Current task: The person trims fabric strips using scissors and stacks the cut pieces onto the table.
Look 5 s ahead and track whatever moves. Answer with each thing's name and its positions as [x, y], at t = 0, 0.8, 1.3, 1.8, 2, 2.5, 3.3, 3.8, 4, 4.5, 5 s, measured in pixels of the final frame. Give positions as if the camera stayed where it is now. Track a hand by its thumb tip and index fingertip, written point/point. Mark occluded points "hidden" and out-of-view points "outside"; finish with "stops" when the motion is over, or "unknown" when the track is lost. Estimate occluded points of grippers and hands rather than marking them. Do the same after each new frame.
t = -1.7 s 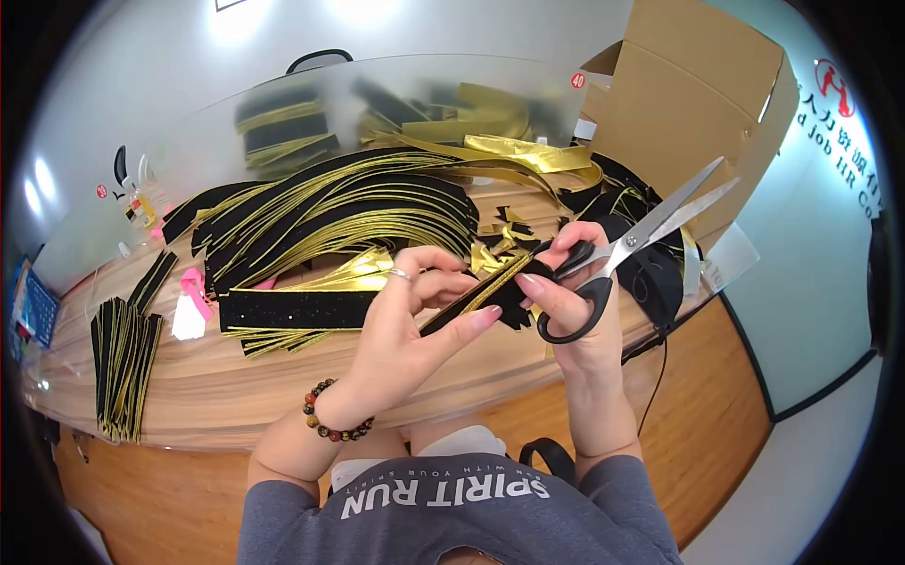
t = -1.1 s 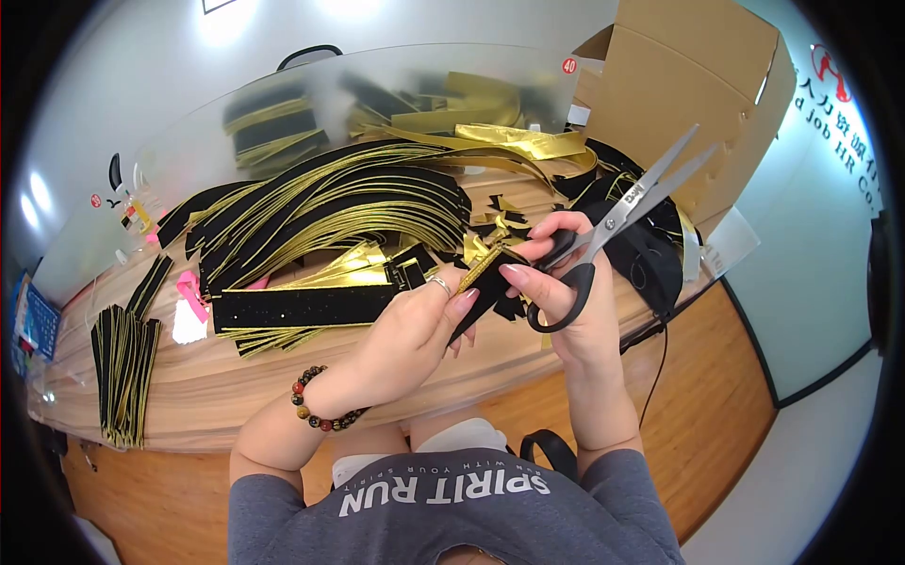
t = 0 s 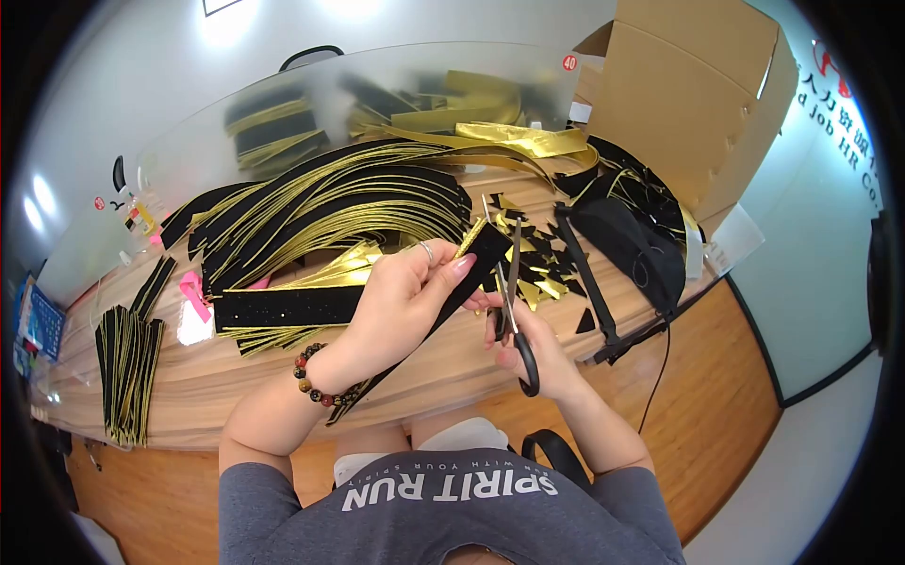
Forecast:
black-handled scissors: [511, 299] [508, 297] [513, 294] [516, 301] [518, 298] [511, 303] [502, 295] [495, 292] [499, 281] [533, 243] [512, 254]
bunch of black and gold fabric strips: [431, 322] [434, 346] [433, 350] [438, 366] [440, 368] [434, 383] [411, 373] [402, 364] [402, 361] [238, 314] [101, 341]
left hand: [467, 261]/[476, 273] [477, 272]/[474, 287] [491, 266]/[485, 293] [500, 284]/[493, 311] [499, 272]/[498, 305] [492, 284]/[484, 290] [484, 281]/[479, 295] [481, 286]/[477, 301] [468, 271]/[476, 290] [127, 291]/[157, 262] [86, 397]/[89, 380]
right hand: [496, 357]/[480, 306] [486, 354]/[484, 309] [486, 345]/[493, 321] [489, 356]/[500, 333] [493, 348]/[503, 331] [486, 354]/[497, 320] [477, 336]/[489, 319] [475, 324]/[483, 315] [485, 304]/[482, 305] [516, 277]/[526, 267] [486, 270]/[497, 269]

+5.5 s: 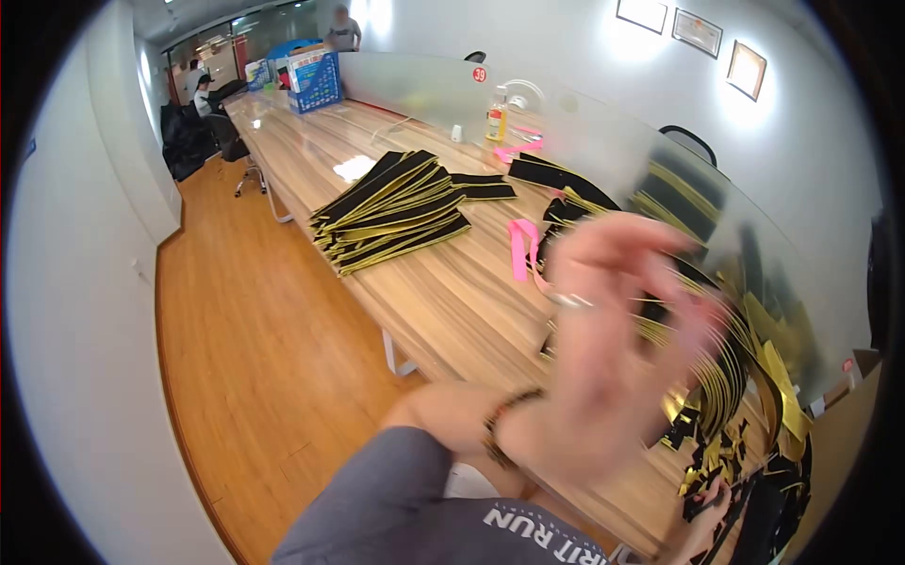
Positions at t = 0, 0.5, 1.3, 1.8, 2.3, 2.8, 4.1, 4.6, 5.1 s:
black-handled scissors: [725, 487] [728, 493] [732, 502] [730, 498] [739, 474] [766, 475] [805, 457] [794, 470] [807, 458]
bunch of black and gold fabric strips: [624, 382] [624, 382] [624, 382] [633, 377] [665, 440] [690, 457] [706, 470] stops
right hand: [719, 480]/[716, 481] [720, 492]/[719, 493] [719, 495]/[721, 492] [711, 494]/[714, 488] [705, 466]/[712, 454] [739, 460]/[755, 451] [795, 438]/[802, 435] [787, 452]/[793, 445] [791, 438]/[789, 426]

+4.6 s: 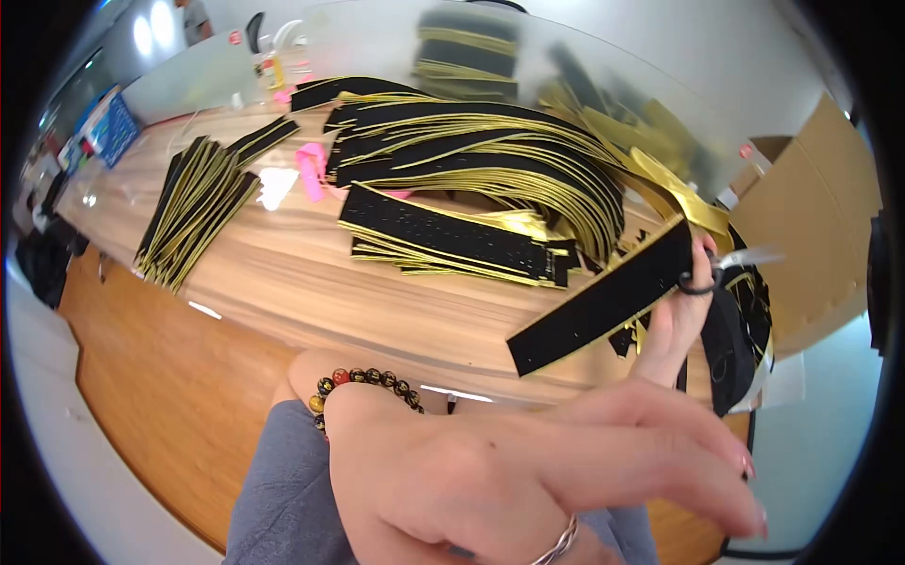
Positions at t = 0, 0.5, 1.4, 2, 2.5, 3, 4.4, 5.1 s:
black-handled scissors: [721, 263] [731, 243] [715, 242] [704, 237] [702, 236] [674, 242] [668, 263] [680, 264]
bunch of black and gold fabric strips: [608, 299] [606, 301] [602, 306] [599, 283] [596, 282] [587, 267] [585, 296] [587, 294]
left hand: outside/[647, 531] [98, 513]/[158, 488] [537, 392]/[554, 344] [529, 361]/[548, 343] [521, 357]/[542, 326] [492, 332]/[540, 316] [497, 360]/[531, 373] [508, 367]/[513, 369]
right hand: [697, 244]/[704, 235] [690, 226]/[681, 214] [697, 225]/[694, 207] [678, 223]/[684, 215] [676, 220]/[680, 208] [652, 246]/[647, 224] [654, 266]/[652, 251] [660, 262]/[667, 241]

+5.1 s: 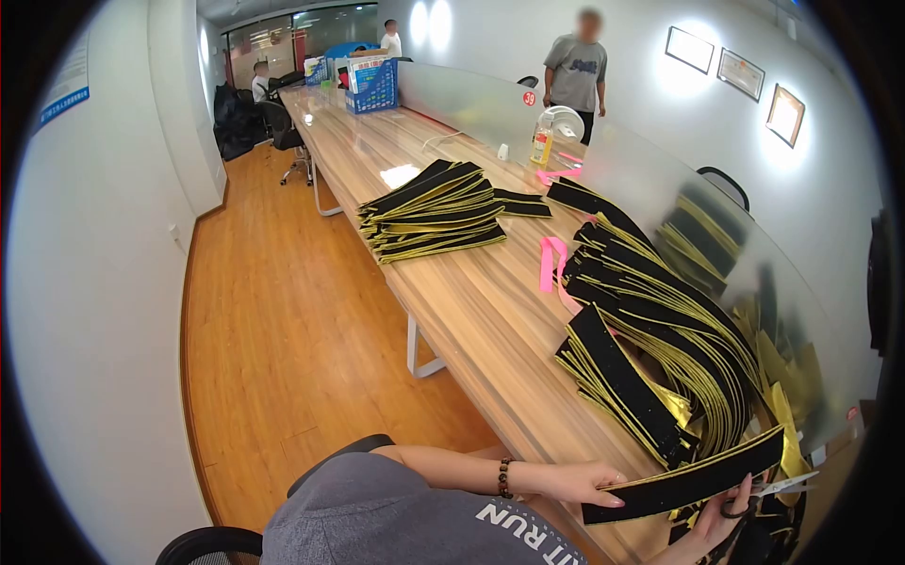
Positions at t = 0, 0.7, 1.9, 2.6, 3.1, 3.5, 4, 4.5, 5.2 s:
black-handled scissors: [759, 490] [764, 500] [761, 504] [762, 502] [765, 519] [769, 523] [764, 477] [761, 483] [763, 488]
bunch of black and gold fabric strips: [690, 483] [701, 476] [697, 440] [696, 436] [708, 460] [711, 471] [700, 441] [698, 449] [705, 451]
left hand: [622, 502]/[618, 506] [630, 467]/[638, 467] [610, 387]/[617, 393] [611, 384]/[622, 383] [623, 397]/[634, 397] [635, 415]/[644, 418] [625, 398]/[631, 406] [622, 408]/[628, 418] [630, 411]/[637, 415]
right hand: [749, 482]/[762, 469] [758, 492]/[758, 499] [746, 484]/[759, 484] [749, 481]/[761, 479] [750, 503]/[759, 501] [754, 505]/[762, 503] [747, 464]/[755, 467] [744, 472]/[748, 472] [747, 476]/[754, 474]

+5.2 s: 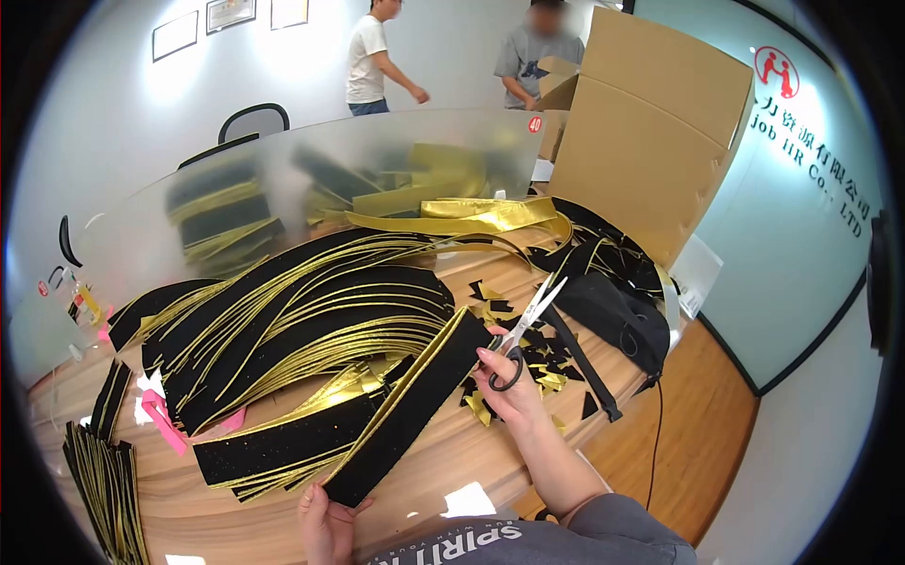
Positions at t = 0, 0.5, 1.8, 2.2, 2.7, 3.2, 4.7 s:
black-handled scissors: [519, 329] [555, 338] [607, 341] [609, 367] [604, 380] [579, 399] [554, 398]
bunch of black and gold fabric strips: [410, 410] [434, 412] [489, 450] [497, 470] [490, 463] [517, 495] [524, 511]
left hand: [313, 488]/[324, 474] [319, 501]/[332, 482] [461, 469]/[461, 456] [446, 456]/[443, 436] [450, 447]/[447, 431] [493, 470]/[499, 452] [540, 505]/[538, 494]
right hand: [483, 353]/[490, 332] [513, 365]/[524, 335] [548, 393]/[556, 341] [538, 428]/[549, 371] [529, 435]/[549, 381] [539, 470]/[527, 416] [536, 481]/[502, 420]

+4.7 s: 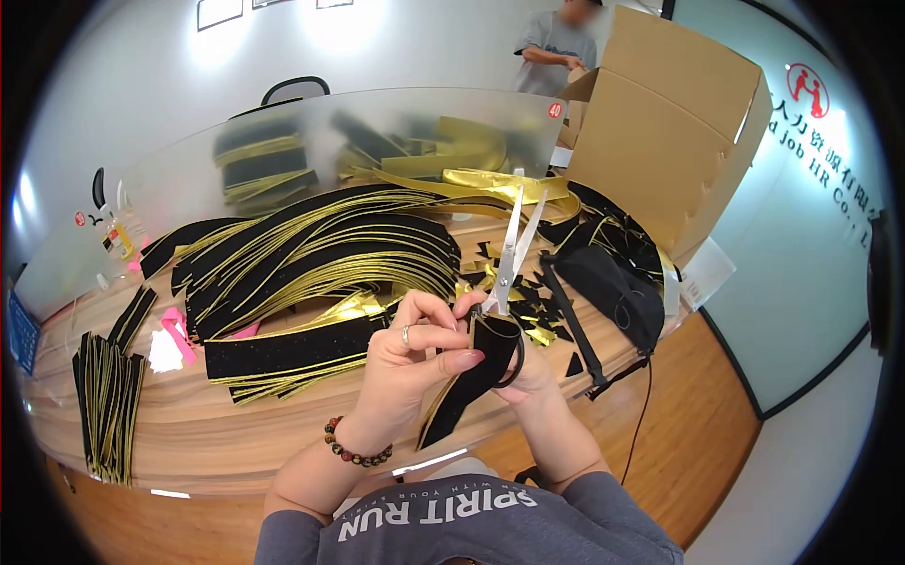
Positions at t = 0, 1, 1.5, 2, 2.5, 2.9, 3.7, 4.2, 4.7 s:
black-handled scissors: [505, 282] [547, 264] [557, 270] [486, 337] [475, 341] stops
bunch of black and gold fabric strips: [467, 381] [455, 352] [443, 378] [424, 368] [419, 386] [419, 390] [427, 387] [421, 401] [421, 411]
left hand: [478, 370]/[474, 351] [454, 336]/[442, 333] [464, 341]/[477, 331] [441, 318]/[455, 317] [448, 332]/[457, 333] [449, 329]/[458, 335] [462, 319]/[458, 342] [458, 320]/[469, 343] [466, 333]/[468, 357]
right hand: [480, 353]/[462, 304] [478, 319]/[496, 271] [491, 319]/[507, 275] [468, 377]/[460, 335] [469, 398]/[457, 356] [460, 389]/[467, 365] [465, 390]/[468, 370] stops

